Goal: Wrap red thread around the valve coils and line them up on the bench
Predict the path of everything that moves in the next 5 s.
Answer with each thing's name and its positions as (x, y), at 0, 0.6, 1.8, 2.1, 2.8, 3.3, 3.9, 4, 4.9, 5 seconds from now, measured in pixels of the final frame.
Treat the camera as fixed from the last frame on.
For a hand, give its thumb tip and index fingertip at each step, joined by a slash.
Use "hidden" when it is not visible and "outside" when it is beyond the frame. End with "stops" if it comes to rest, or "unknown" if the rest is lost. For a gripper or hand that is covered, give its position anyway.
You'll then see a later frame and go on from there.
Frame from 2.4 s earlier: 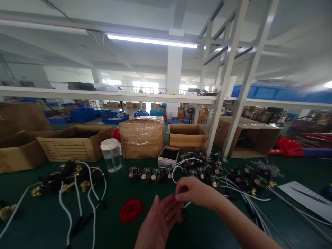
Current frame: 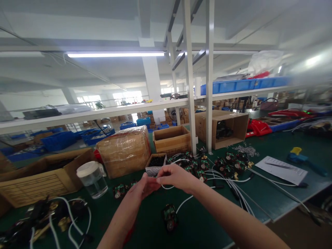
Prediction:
short red thread: hidden hidden (170, 228) (176, 237) (173, 223) (171, 216) hidden hidden hidden hidden
left hand: (150, 174)/(159, 180) (153, 186)/(159, 183) (167, 235)/(170, 232) unknown
right hand: (156, 183)/(157, 183) (162, 183)/(162, 184) (174, 229)/(173, 229) (182, 237)/(181, 240) (175, 222)/(175, 225) (176, 213)/(175, 216) (174, 207)/(173, 210) (173, 206)/(171, 210) (175, 203)/(173, 205) (174, 206)/(170, 203)

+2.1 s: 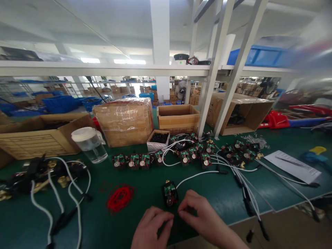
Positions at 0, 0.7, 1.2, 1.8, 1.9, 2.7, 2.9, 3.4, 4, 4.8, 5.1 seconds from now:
short red thread: (175, 214) (174, 202) (171, 194) hidden hidden hidden hidden hidden hidden hidden (174, 200)
right hand: (181, 214)/(181, 218) (177, 201)/(177, 205) (177, 192)/(177, 195) (175, 185)/(174, 189) (175, 184)/(173, 188) (177, 182)/(174, 184) (175, 184)/(172, 182) (170, 185)/(168, 185) (171, 185)/(169, 185) (170, 182)/(168, 184) (177, 180)/(174, 182)

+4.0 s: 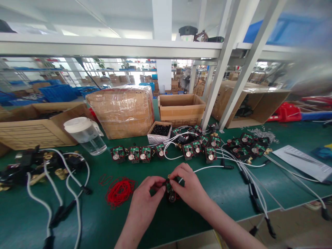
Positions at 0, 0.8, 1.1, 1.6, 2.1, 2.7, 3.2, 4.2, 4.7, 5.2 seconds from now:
left hand: (163, 186)/(166, 183) (164, 184)/(166, 183) (165, 184)/(166, 183) (166, 182)/(166, 184) (167, 182)/(167, 183) (167, 182)/(166, 183) (167, 182)/(166, 183) (169, 180)/(169, 182) (162, 179)/(164, 182) (165, 184)/(167, 183)
right hand: (174, 181)/(171, 182) (173, 178)/(171, 180) (180, 176)/(177, 178) (176, 182)/(174, 179) (179, 180)/(175, 179) (177, 180)/(173, 181) stops

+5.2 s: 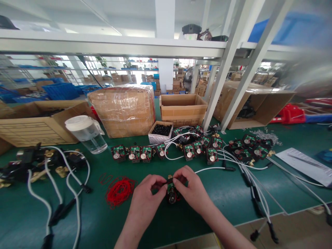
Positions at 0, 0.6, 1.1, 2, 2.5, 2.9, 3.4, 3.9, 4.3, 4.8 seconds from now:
left hand: (166, 185)/(167, 184) (170, 182)/(170, 183) (170, 181)/(170, 183) (169, 181)/(169, 184) (171, 180)/(169, 184) (167, 178)/(169, 183) (165, 186)/(166, 183) (167, 183)/(167, 184) stops
right hand: (176, 180)/(174, 181) (176, 179)/(174, 180) (176, 180)/(175, 179) (179, 179)/(176, 179) (181, 182)/(180, 186) (183, 185)/(182, 188) (175, 183)/(170, 182) (177, 180)/(174, 182) (176, 180)/(175, 183) (173, 182)/(173, 182)

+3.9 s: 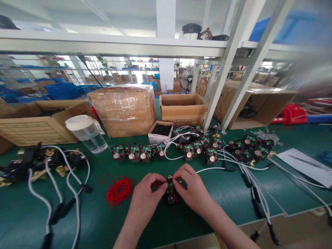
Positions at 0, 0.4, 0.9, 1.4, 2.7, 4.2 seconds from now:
left hand: (166, 183)/(167, 184) (166, 183)/(166, 183) (166, 182)/(166, 185) (160, 183)/(164, 181) (162, 200)/(165, 190) (162, 188)/(165, 184)
right hand: (176, 180)/(173, 182) (175, 180)/(174, 183) (173, 182)/(172, 182) (175, 179)/(171, 180) (173, 192)/(172, 196) (175, 182)/(173, 186)

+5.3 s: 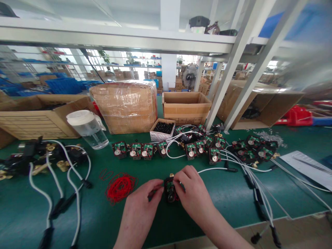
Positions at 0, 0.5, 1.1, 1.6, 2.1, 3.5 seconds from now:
left hand: (161, 188)/(164, 183) (166, 182)/(169, 182) (166, 182)/(168, 182) (166, 181)/(168, 182) (166, 181)/(167, 183) (167, 201)/(165, 180)
right hand: (177, 180)/(175, 185) (178, 181)/(175, 182) (179, 179)/(177, 180) (177, 179)/(176, 180) (177, 180)/(176, 180) (182, 204)/(176, 180)

